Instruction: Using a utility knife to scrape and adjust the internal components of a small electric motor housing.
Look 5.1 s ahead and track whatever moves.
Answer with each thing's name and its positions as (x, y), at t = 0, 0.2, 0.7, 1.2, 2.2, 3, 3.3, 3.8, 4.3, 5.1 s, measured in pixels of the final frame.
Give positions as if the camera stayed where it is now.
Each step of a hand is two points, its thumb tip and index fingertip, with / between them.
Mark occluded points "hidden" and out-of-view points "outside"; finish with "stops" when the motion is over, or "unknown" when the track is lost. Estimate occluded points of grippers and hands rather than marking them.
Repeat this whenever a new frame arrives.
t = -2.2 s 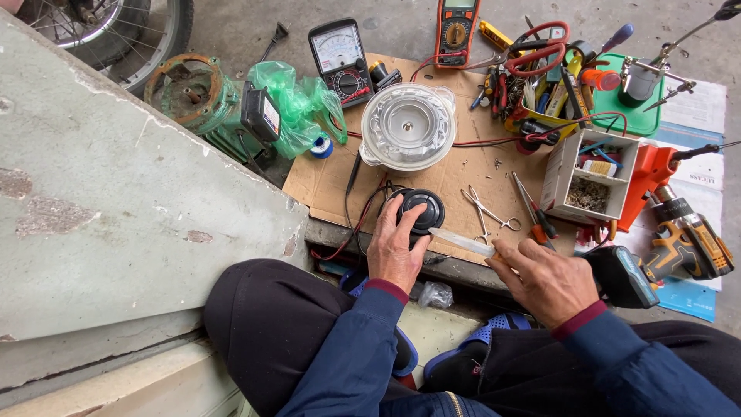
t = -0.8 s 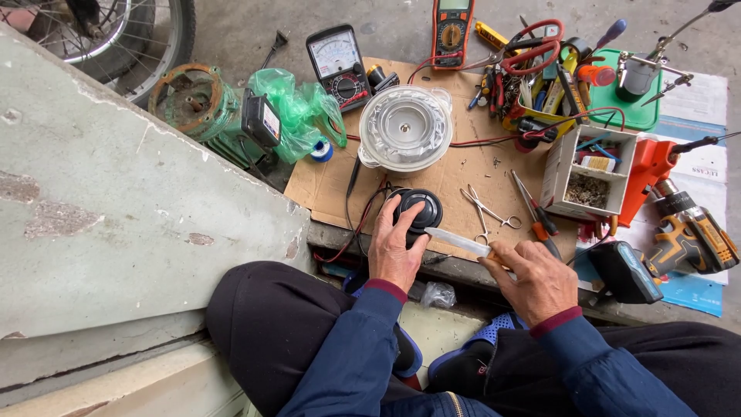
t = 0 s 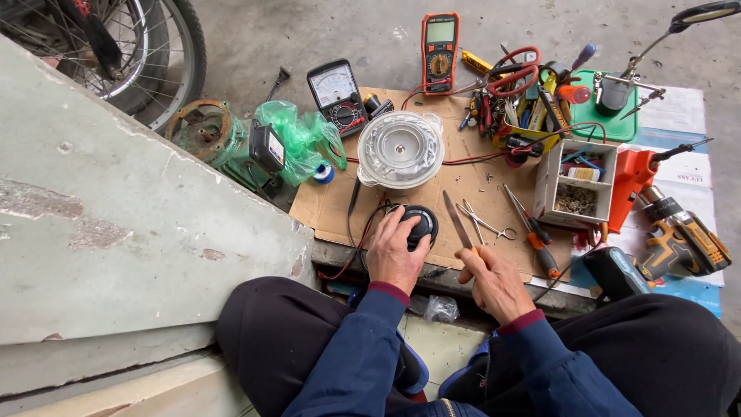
orange-handled knife: (467, 242) (461, 252) (464, 249) (463, 252) (474, 252) (469, 245) (468, 230) (471, 237) (465, 260) (471, 252)
right hand: (464, 248)/(460, 266) (462, 260)/(459, 270) (467, 261)/(464, 258) (466, 249)/(460, 259) (485, 269)/(481, 251) (474, 253)/(493, 261) (478, 230)/(488, 240) (481, 245)/(486, 242) (473, 275)/(474, 260) (477, 263)/(480, 251)

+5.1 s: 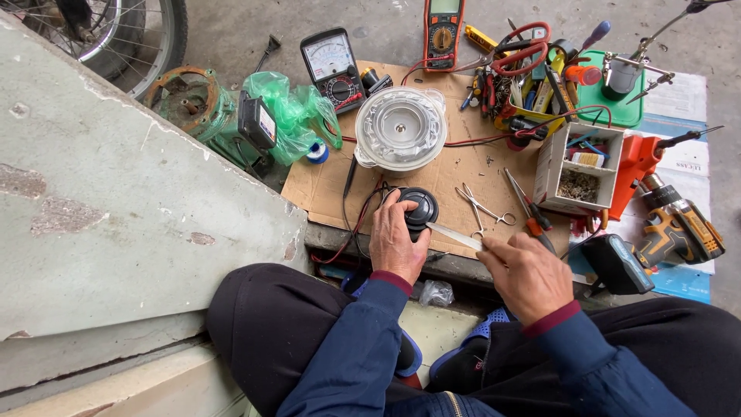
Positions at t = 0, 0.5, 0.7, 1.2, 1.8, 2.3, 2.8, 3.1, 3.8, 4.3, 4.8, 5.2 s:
orange-handled knife: (477, 246) (489, 262) (489, 210) (468, 207) (467, 218) (465, 241) (462, 238) (468, 239) (466, 243) (479, 236) (466, 205) (436, 206)
left hand: (429, 234)/(414, 208) (430, 234)/(413, 205) (437, 225)/(418, 204) (435, 226)/(425, 210) (433, 225)/(423, 209) (434, 222)/(421, 208) (433, 222)/(421, 209) (433, 222)/(421, 209) (433, 222)/(422, 205) (431, 221)/(422, 205) (440, 232)/(416, 194) (428, 238)/(404, 196)
right hand: (484, 257)/(486, 245) (478, 263)/(482, 261) (463, 220)/(469, 221) (445, 210)/(449, 214) (469, 233)/(459, 226) (473, 260)/(462, 233) (470, 258)/(457, 234) (475, 250)/(460, 223) (477, 250)/(463, 221) (487, 244)/(482, 228) (454, 214)/(457, 214) (421, 233)/(436, 198)

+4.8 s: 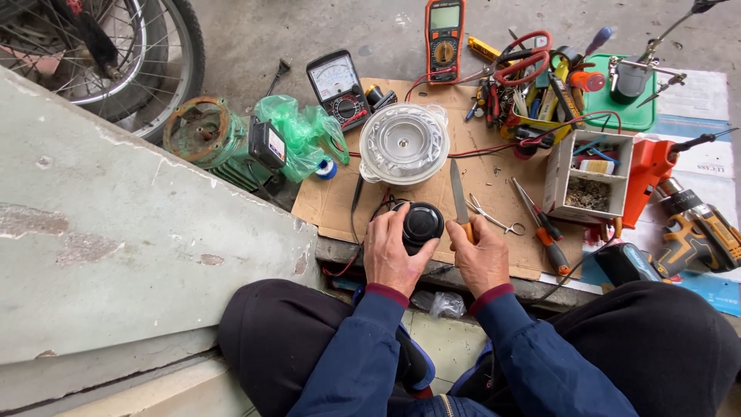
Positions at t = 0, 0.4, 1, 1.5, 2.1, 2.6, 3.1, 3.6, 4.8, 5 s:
orange-handled knife: (462, 214) (433, 216) (428, 211) (434, 214) (442, 208) (439, 208) (441, 209) (445, 213) (456, 215) (461, 216)
small black half-round plastic cover: hidden hidden hidden hidden hidden hidden (432, 216) (437, 218) (444, 214) (450, 213)
left hand: (437, 242)/(411, 206) (428, 248)/(402, 207) (420, 241)/(398, 203) (423, 239)/(400, 204) (421, 247)/(401, 219) (422, 241)/(404, 218) (412, 240)/(395, 216) (412, 232)/(400, 218) (412, 230)/(404, 225) (409, 228)/(401, 224)
right hand: (450, 224)/(454, 223) (419, 243)/(432, 208) (417, 241)/(432, 205) (420, 241)/(432, 204) (422, 235)/(438, 205) (420, 236)/(437, 210) (424, 236)/(440, 204) (428, 236)/(445, 204) (446, 231)/(460, 205) (453, 225)/(462, 206)

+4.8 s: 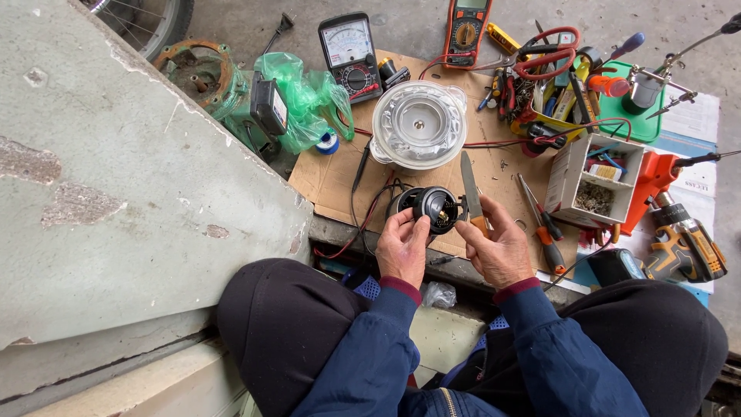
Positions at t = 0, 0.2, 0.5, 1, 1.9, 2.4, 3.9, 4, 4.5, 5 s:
orange-handled knife: (475, 208) (481, 210) (490, 218) (499, 226) (488, 224) (485, 224) (487, 205) (487, 205) (488, 205) (464, 219)
small black half-round plastic cover: (462, 206) (469, 206) (475, 213) (484, 220) (469, 214) (466, 214) (472, 211) stops
left hand: (429, 219)/(417, 213) (425, 217)/(414, 211) (421, 215)/(410, 209) (418, 209)/(405, 203) (421, 208)/(407, 203) (420, 208)/(407, 205) (419, 207)/(410, 206) (419, 207)/(410, 206) (425, 212)/(410, 206) (429, 219)/(413, 210)
right hand: (463, 224)/(479, 199) (473, 219)/(482, 200) (494, 217)/(484, 201) (507, 226)/(492, 206) (478, 220)/(478, 218) (477, 219)/(476, 217) (476, 203)/(471, 210) (475, 204)/(469, 210) (468, 209)/(472, 206) (445, 218)/(452, 211)

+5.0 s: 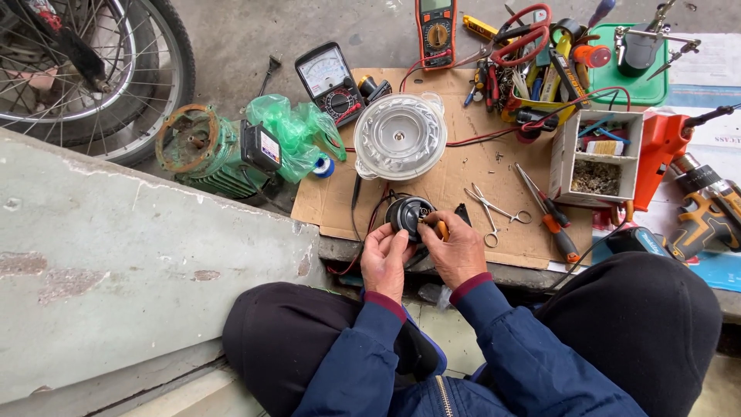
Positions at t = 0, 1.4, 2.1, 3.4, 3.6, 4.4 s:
orange-handled knife: (438, 227) (428, 218) (450, 209) (425, 204) (454, 205) (480, 209)
left hand: (406, 232)/(393, 225) (407, 232)/(394, 227) (406, 231)/(393, 227) (416, 235)/(400, 229) (412, 232)/(398, 226) (391, 229)/(380, 216)
right hand: (418, 230)/(424, 222) (421, 229)/(423, 218) (430, 220)/(434, 204) (431, 219)/(439, 216) (439, 216)/(441, 214) (473, 218)/(473, 214)

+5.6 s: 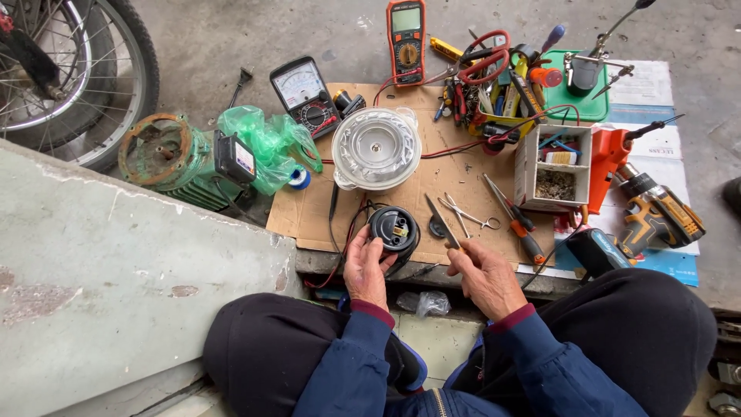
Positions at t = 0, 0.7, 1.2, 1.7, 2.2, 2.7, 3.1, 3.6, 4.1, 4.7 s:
orange-handled knife: (453, 240) (485, 213) (482, 219) stops
orange and black screwdriver: (518, 227) (518, 227) (508, 227) (507, 228) (506, 232) (484, 247) (450, 264) stops
left hand: (379, 240)/(368, 227) (362, 241)/(357, 227) (374, 235)/(361, 224) (380, 233)/(363, 225) (370, 231)/(362, 225) (368, 236)/(365, 224) (368, 238)/(365, 223) (374, 237)/(367, 221) stops
right hand: (451, 253)/(449, 248) (494, 231)/(501, 214) (520, 251)/(532, 247) (519, 233)/(528, 229) (514, 251)/(529, 249) (523, 273)/(526, 248) (492, 275)/(498, 256) (490, 274)/(495, 256) (488, 272)/(493, 253) (492, 259)/(495, 253)

